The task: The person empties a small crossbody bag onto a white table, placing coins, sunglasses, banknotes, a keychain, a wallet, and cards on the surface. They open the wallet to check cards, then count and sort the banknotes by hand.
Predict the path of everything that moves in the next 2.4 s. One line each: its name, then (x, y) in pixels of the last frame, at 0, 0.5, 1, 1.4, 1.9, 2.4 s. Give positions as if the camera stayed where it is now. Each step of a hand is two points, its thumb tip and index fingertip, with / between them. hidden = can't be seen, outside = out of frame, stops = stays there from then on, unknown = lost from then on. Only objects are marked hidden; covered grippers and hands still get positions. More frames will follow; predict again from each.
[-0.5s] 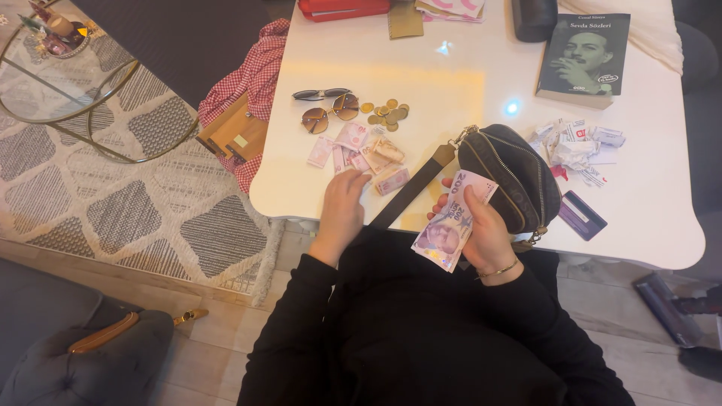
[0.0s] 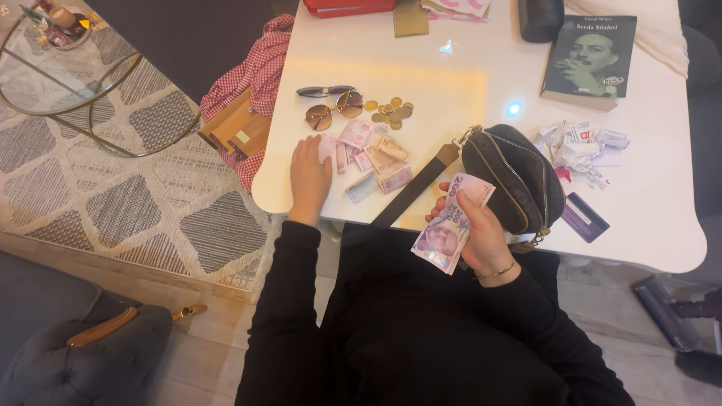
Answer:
stack of pink 200-lira banknotes: (452, 223) (454, 224) (457, 225) (463, 225) (459, 233) (454, 240)
folded pink banknote: (326, 148) (330, 142) (435, 198) (437, 201) (437, 211) (453, 224)
left hand: (328, 159)/(319, 138) (336, 154)/(320, 140) (420, 199)/(416, 208) (438, 216)/(437, 200) (433, 217)/(426, 192) (455, 241)/(465, 216)
right hand: (463, 193)/(442, 186) (452, 202)/(446, 188) (444, 212)/(455, 187) (438, 217)/(452, 200) (434, 226)/(452, 210) (438, 227)/(442, 213)

